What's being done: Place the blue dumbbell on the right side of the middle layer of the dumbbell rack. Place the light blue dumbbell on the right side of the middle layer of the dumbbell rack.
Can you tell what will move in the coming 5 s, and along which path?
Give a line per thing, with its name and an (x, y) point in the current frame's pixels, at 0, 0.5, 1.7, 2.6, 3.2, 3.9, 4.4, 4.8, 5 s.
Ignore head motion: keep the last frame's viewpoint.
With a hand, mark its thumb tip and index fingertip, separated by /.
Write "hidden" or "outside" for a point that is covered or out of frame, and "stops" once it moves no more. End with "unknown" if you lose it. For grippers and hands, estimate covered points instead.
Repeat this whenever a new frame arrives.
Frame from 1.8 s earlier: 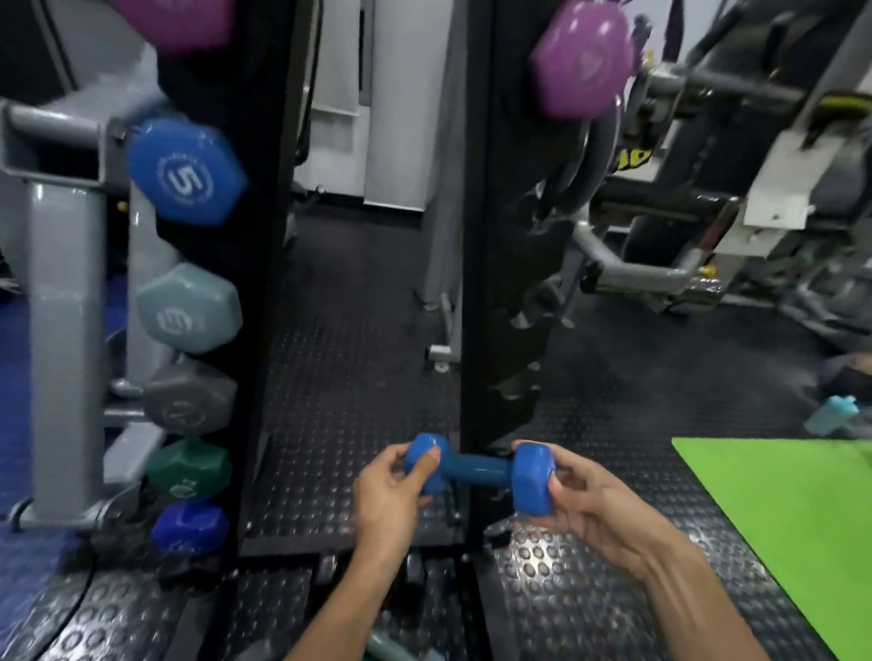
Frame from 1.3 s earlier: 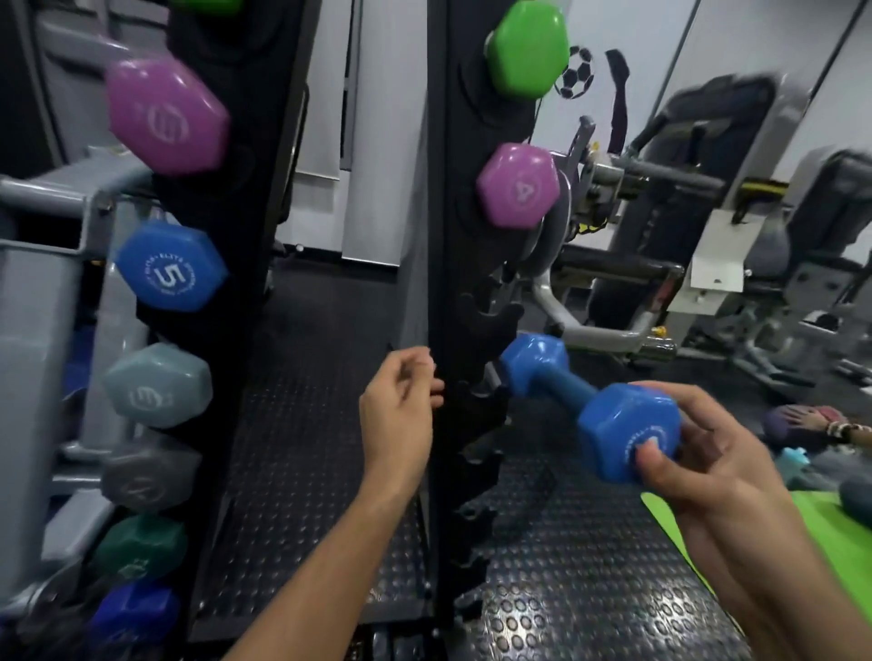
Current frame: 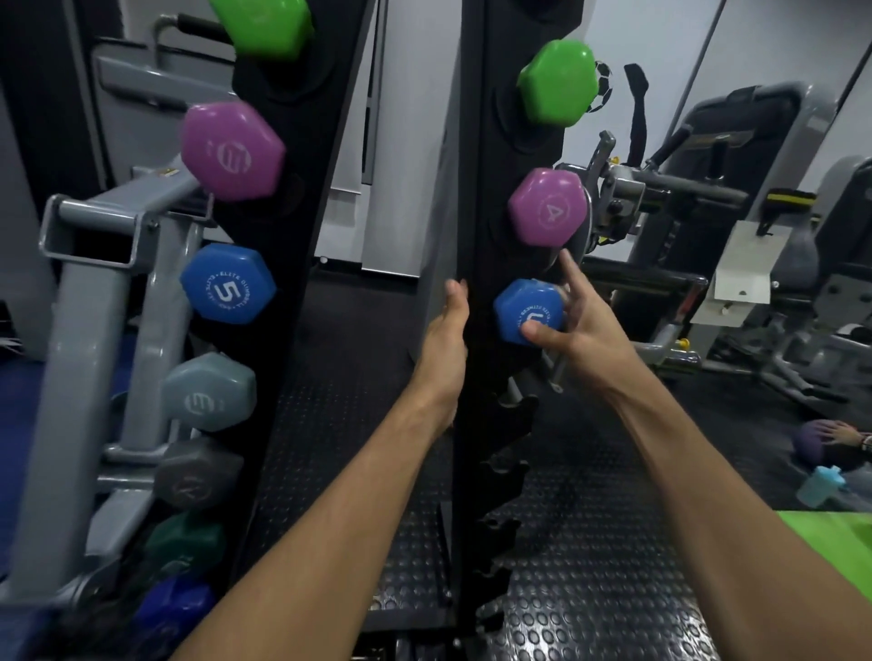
light blue dumbbell: (469, 525) hidden hidden (517, 586) (619, 449) (546, 387) (512, 404) stops
left hand: (459, 273)/(471, 280) (378, 403)/(390, 405) outside (473, 551)/(463, 538) (464, 398)/(471, 388) (455, 370)/(465, 366) (453, 367)/(464, 365) (418, 402)/(429, 400) (375, 473)/(375, 475)
right hand: (524, 339)/(559, 261) (502, 457)/(513, 440) outside (579, 641)/(545, 581) (635, 541)/(643, 475) (543, 401)/(551, 370) (500, 431)/(570, 333) (532, 429)/(574, 402) (465, 535)/(475, 514)

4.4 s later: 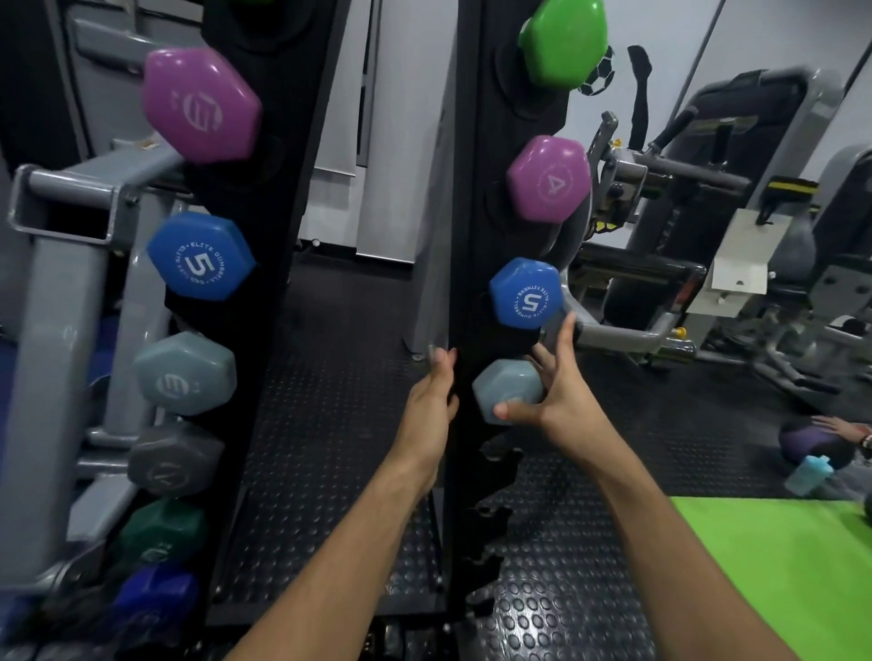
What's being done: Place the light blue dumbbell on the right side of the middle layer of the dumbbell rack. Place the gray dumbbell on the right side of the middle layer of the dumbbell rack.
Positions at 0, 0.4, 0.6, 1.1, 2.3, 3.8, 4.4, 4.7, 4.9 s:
gray dumbbell: hidden hidden outside outside outside (590, 454) (546, 447) (538, 449) (538, 449)
left hand: (445, 350)/(457, 349) (408, 386)/(421, 385) (363, 459)/(364, 462) outside (302, 610)/(284, 585) (459, 434)/(454, 427) (445, 436)/(461, 427) (445, 436)/(463, 429) (447, 437)/(469, 429)
right hand: (494, 417)/(569, 316) (527, 416)/(571, 388) (456, 523)/(466, 502) outside (342, 651)/outside (589, 494)/(616, 465) (535, 467)/(550, 425) (527, 475)/(536, 425) (525, 478)/(536, 409)

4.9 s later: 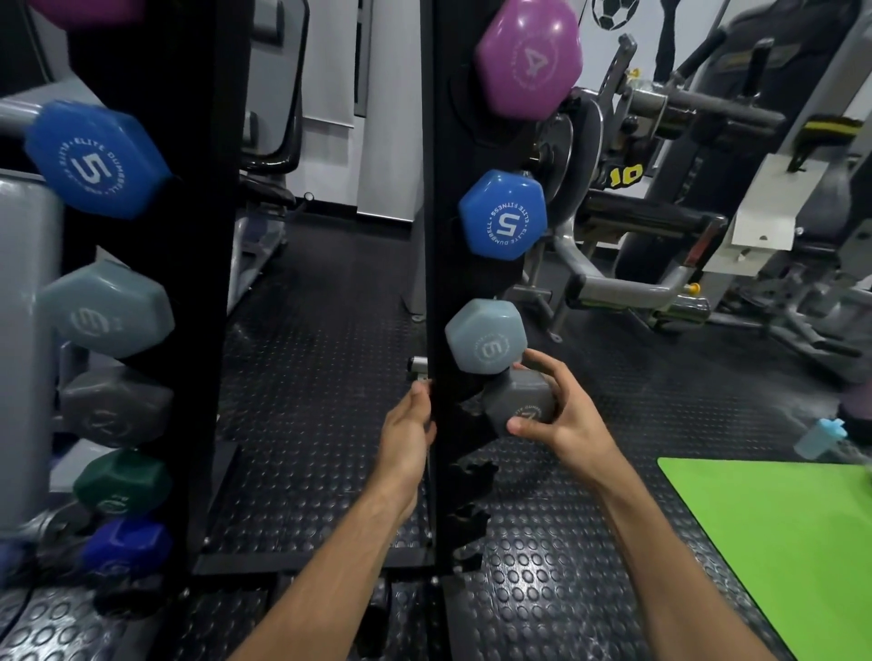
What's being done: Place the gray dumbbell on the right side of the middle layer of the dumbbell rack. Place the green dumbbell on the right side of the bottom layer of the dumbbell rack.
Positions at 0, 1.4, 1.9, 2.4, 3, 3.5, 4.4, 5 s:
gray dumbbell: (519, 399) (485, 414) stops
dark green dumbbell: outside outside outside outside outside (353, 617) (515, 470) (490, 469)
left hand: (422, 386)/(447, 379) (382, 372)/(402, 375) (297, 452)/(317, 457) outside outside (387, 660)/(387, 636) (503, 489)/(511, 503) (469, 469)/(515, 477)
right hand: (505, 431)/(522, 357) (492, 414)/(533, 393) (335, 496)/(338, 486) outside outside (397, 586)/(414, 546) (531, 390)/(527, 411) (518, 356)/(493, 380)

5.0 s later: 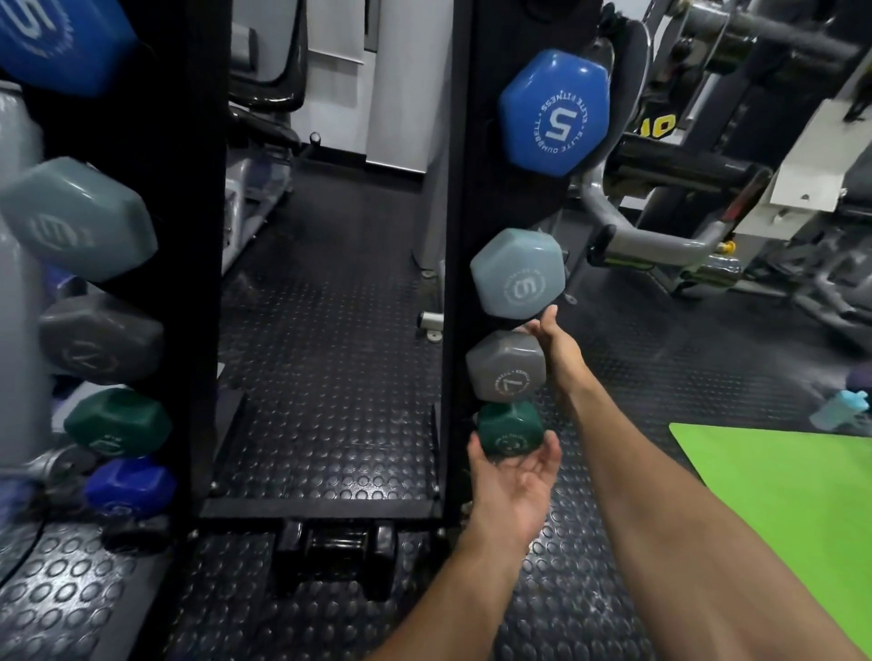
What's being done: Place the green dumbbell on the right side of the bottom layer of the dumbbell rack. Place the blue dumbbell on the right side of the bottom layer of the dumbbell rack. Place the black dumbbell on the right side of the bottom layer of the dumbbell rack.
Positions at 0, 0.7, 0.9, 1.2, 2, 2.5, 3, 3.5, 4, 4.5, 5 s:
dark green dumbbell: (511, 424) (492, 432) stops
dark blue dumbbell: outside outside outside outside outside outside outside (329, 638) (477, 611) (539, 489) (511, 471)
left hand: (486, 424)/(535, 434) (459, 425)/(514, 451) (449, 432)/(488, 462) (387, 450)/(414, 474) (210, 596)/(187, 615) outside outside (356, 547)/(350, 532) (410, 467)/(416, 467) (441, 437)/(435, 424) (445, 435)/(443, 419)

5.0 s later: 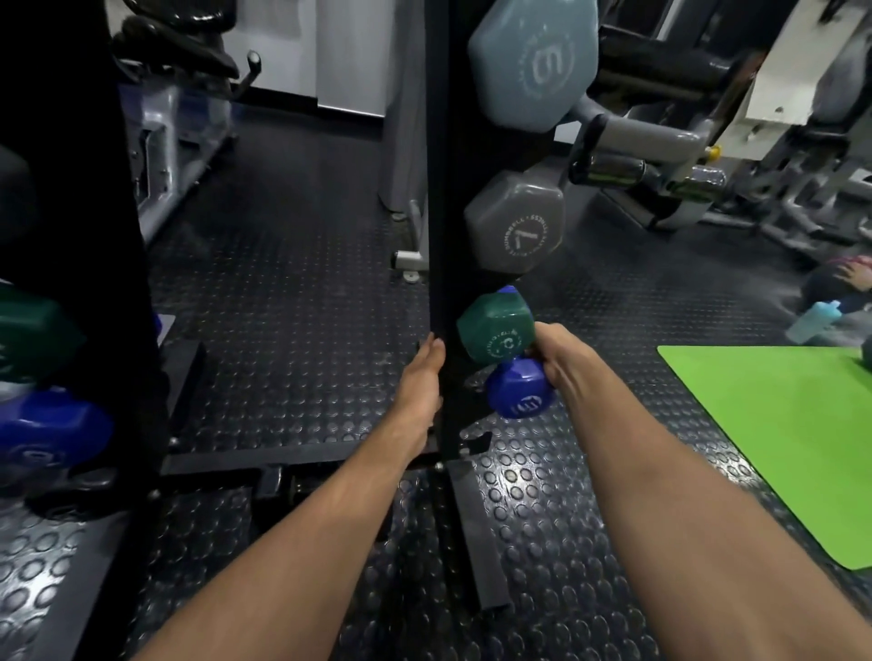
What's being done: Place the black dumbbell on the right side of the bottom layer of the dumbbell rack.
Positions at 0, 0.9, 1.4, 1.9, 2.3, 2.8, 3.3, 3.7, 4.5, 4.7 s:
dark blue dumbbell: (518, 375) (485, 399) stops
black dumbbell: (311, 493) (311, 493) (322, 487) (319, 490) (361, 479) (486, 498) (512, 436) (512, 434) (490, 437) (488, 440)
left hand: (439, 343)/(434, 331) (319, 422)/(302, 419) (297, 475)/(271, 498) (296, 479)/(273, 498) (340, 468)/(316, 489) (456, 487)/(432, 506) (485, 449)/(472, 476) (507, 440)/(502, 454) (459, 449)/(499, 473) (452, 439)/(476, 466)
right hand: (517, 347)/(515, 342) (492, 508)/(497, 530) (365, 458)/(379, 478) (361, 478)/(388, 477) (404, 469)/(415, 466) (572, 447)/(532, 473) (538, 377)/(527, 384) (518, 356)/(503, 362) (518, 336)/(491, 359) (517, 343)/(489, 368)

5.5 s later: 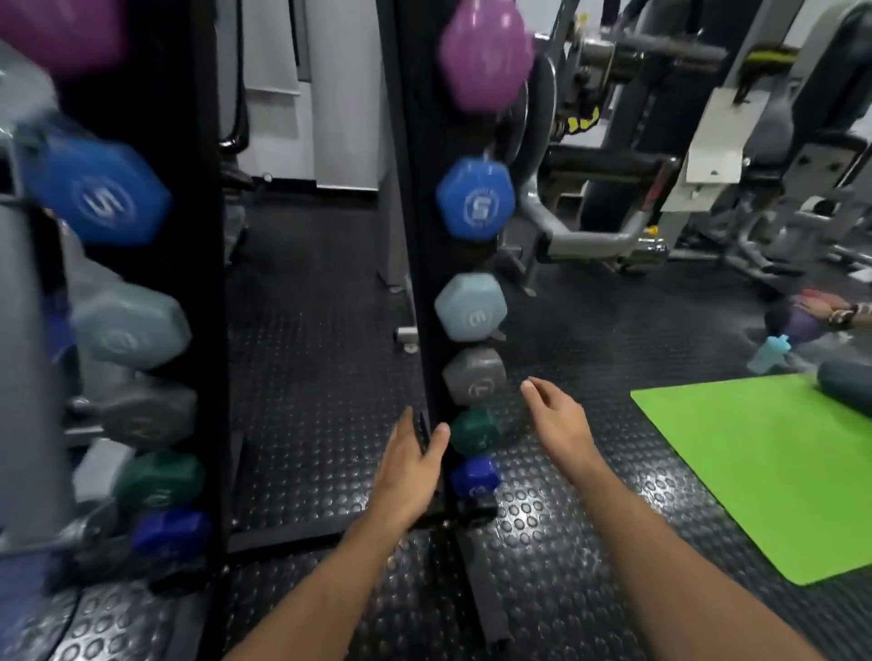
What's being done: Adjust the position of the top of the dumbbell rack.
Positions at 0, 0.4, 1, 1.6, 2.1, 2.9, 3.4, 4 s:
left hand: (446, 420)/(405, 401) outside unknown
right hand: (524, 382)/(527, 377) outside unknown

